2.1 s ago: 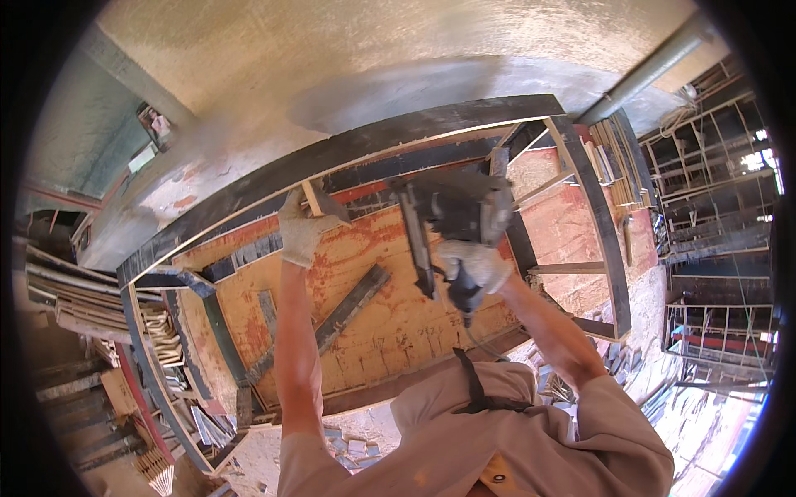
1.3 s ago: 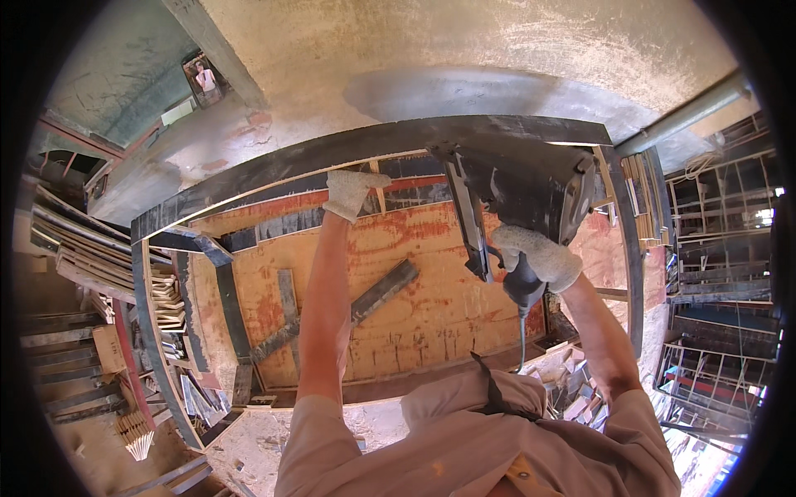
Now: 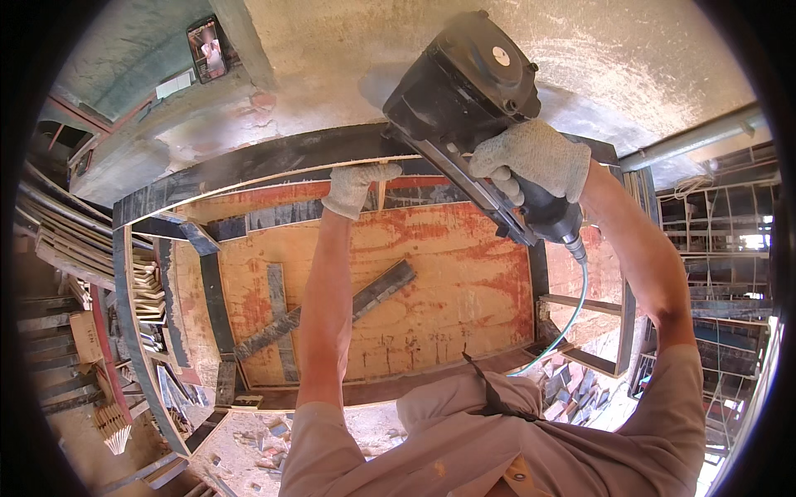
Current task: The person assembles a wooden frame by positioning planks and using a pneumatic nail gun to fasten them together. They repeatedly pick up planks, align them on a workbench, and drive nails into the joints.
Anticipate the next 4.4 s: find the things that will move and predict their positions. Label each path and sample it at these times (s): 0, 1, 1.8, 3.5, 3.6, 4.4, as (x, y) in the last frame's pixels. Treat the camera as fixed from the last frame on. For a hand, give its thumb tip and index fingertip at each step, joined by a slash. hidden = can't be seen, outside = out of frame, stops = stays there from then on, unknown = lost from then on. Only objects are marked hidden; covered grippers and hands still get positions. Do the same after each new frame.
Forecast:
black pneumatic nail gun: (473, 124) (483, 119) (572, 337) (662, 149) (647, 140) (605, 123)
short black-faced plywood plank: (378, 290) (378, 290) (476, 186) (522, 179) stops
left hand: (393, 172)/(384, 157) (377, 191)/(359, 152) (466, 204)/(462, 163) (526, 168)/(521, 152) (528, 166)/(523, 152) (535, 171)/(527, 157)
right hand: (479, 164)/(488, 182) (503, 179)/(510, 186) (562, 359)/(561, 351) (671, 191)/(673, 200) (655, 180)/(657, 187) (614, 158)/(619, 163)

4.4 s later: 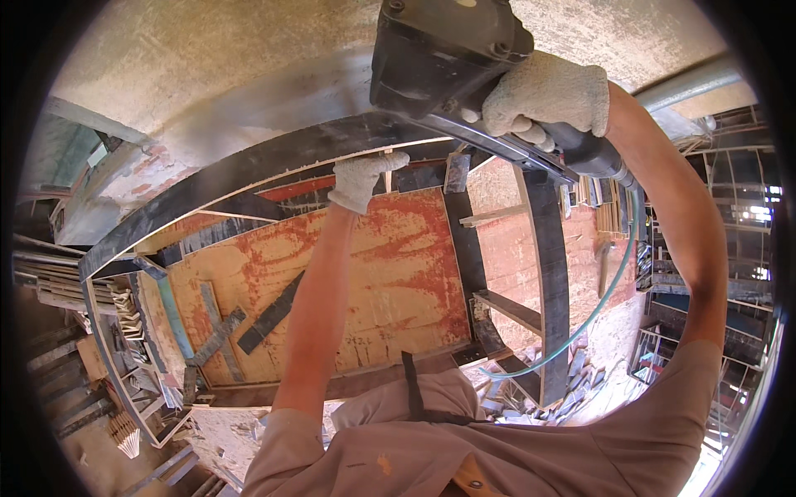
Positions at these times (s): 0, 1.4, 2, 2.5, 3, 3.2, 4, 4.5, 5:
black pneumatic nail gun: (460, 75) (435, 133) (297, 308) (205, 274) (207, 269) (217, 277) (215, 281) (212, 264) (166, 263)
short black-faced plywood plank: (270, 317) (190, 307) (120, 279) (118, 270) (123, 262) (121, 256) (146, 242) (128, 256) (125, 259)
left hand: (406, 160)/(393, 144) (222, 288)/(207, 259) (157, 263)/(145, 233) (157, 264)/(144, 237) (159, 258)/(147, 227) (157, 252)/(148, 224) (171, 228)/(165, 217) (147, 229)/(149, 218) (143, 236)/(143, 218)
right hand: (486, 125)/(500, 131) (453, 190)/(446, 173) (283, 332)/(289, 330) (199, 298)/(199, 291) (203, 297)/(203, 284) (208, 304)/(209, 284) (205, 301)/(210, 284) (204, 287)/(213, 268) (174, 319)/(178, 306)

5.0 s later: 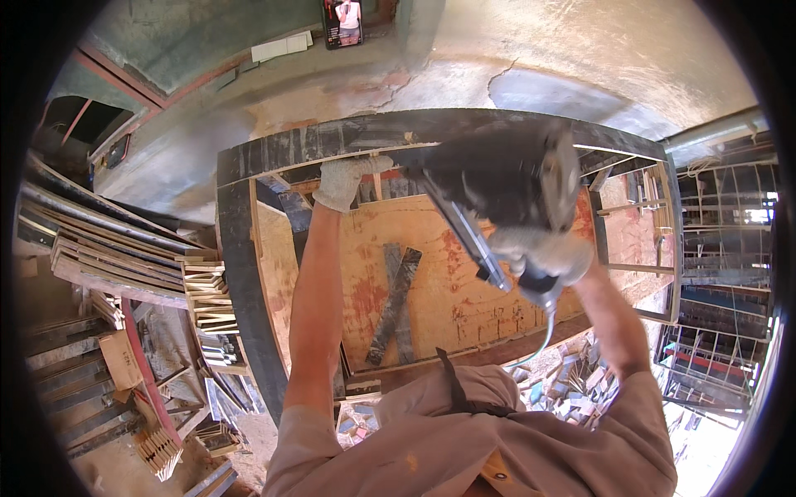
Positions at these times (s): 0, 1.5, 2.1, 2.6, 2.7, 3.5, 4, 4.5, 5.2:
black pneumatic nail gun: (500, 193) (453, 104) (504, 139) (524, 263) (525, 266) (466, 96) (457, 88) (539, 234) (552, 349)
short black-faced plywood plank: (377, 180) (375, 182) (381, 179) (376, 163) (376, 163) (388, 161) (382, 163) (373, 162) (372, 166)
left hand: (385, 163)/(380, 143) (389, 163)/(384, 146) (400, 162)/(388, 155) (383, 147)/(371, 144) (382, 150)/(368, 145) (385, 167)/(387, 162) (385, 162)/(387, 157) (377, 154)/(363, 149) (395, 161)/(356, 147)
right hand: (497, 259)/(488, 247) (464, 156)/(486, 172) (506, 209)/(525, 218) (523, 304)/(526, 300) (524, 307)/(525, 303) (488, 150)/(506, 159) (492, 139)/(506, 144) (540, 280)/(542, 273) (546, 373)/(549, 366)

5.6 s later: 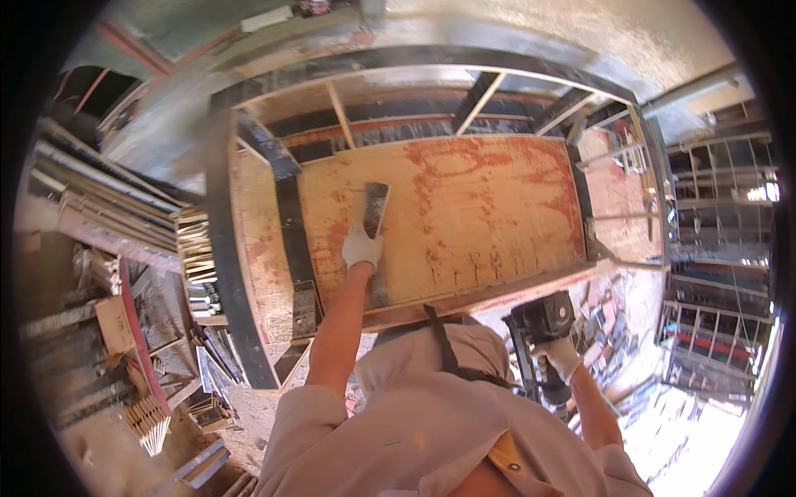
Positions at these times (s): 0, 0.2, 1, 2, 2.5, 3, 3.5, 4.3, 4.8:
black pneumatic nail gun: (541, 333) (525, 329) (404, 396) (282, 356) (299, 342) (289, 337) (320, 346) (377, 442) (408, 418)
short black-faced plywood plank: (372, 221) (298, 171) (250, 263) (278, 279) (282, 280) (284, 278) (275, 276) stops
short black-faced plywood plank: (378, 286) (378, 286) (378, 286) (378, 286) (378, 286) (378, 286) (378, 286) (373, 245) (437, 196)
left hand: (382, 236)/(358, 224) (326, 186)/(313, 173) (280, 252)/(278, 241) (307, 270)/(312, 265) (305, 270)/(312, 265) (305, 274)/(311, 266) (296, 273)/(306, 261) (367, 259)/(387, 258) (430, 163)/(446, 159)
right hand: (530, 353)/(531, 346) (518, 352)/(521, 345) (393, 409)/(396, 415) (275, 401)/(279, 393) (293, 391)/(292, 366) (283, 384)/(285, 365) (311, 391)/(311, 384) (359, 447)/(358, 452) (389, 423)/(388, 430)

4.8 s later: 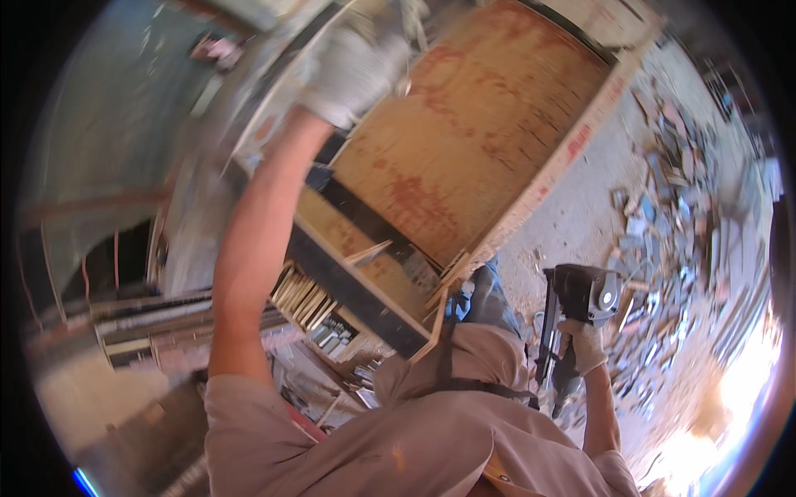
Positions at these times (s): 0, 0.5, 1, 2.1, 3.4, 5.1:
black pneumatic nail gun: (575, 307) (519, 228) (400, 180) (268, 163) (254, 165) (549, 387)
short black-faced plywood plank: (396, 37) (242, 241) (308, 212) (313, 187) (283, 202) (301, 190)
left hand: (392, 51)/(401, 40) (254, 225)/(241, 216) (319, 209)/(312, 203) (315, 176)/(314, 171) (274, 197)/(300, 174) (297, 240)/(299, 233)
right hand: (560, 325)/(563, 333) (518, 268)/(522, 286) (426, 253)/(423, 245) (305, 209)/(299, 211) (291, 219)/(292, 220) (531, 396)/(532, 397)

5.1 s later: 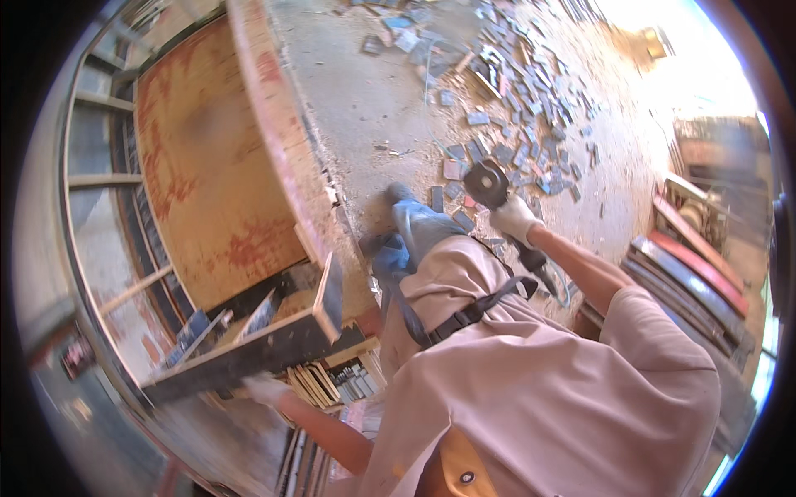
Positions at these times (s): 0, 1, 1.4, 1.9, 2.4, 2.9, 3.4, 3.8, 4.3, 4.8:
black pneumatic nail gun: (493, 193) (494, 296) (508, 271) (528, 232) (518, 160) (430, 60) (218, 25) (76, 172) (59, 287) (55, 298)
small plywood offcut block: hidden (445, 70) (440, 77) (452, 64) (348, 41) (138, 323) (112, 316) stops
left hand: (243, 371)/(239, 365) (432, 121)/(428, 120) (425, 87)/(418, 74) (439, 86)/(434, 78) (358, 74)/(339, 65) (162, 304)/(152, 316) (121, 289)/(121, 309) (126, 296)/(123, 303) (121, 286)/(123, 291) (123, 291)/(122, 297)
right hand: (493, 216)/(495, 215) (469, 279)/(470, 279) (455, 173)/(454, 180) (459, 165)/(457, 171) (479, 146)/(477, 152) (418, 81)/(423, 88) (234, 38)/(239, 43) (97, 163)/(101, 167) (69, 273)/(71, 270) (63, 284)/(65, 277)

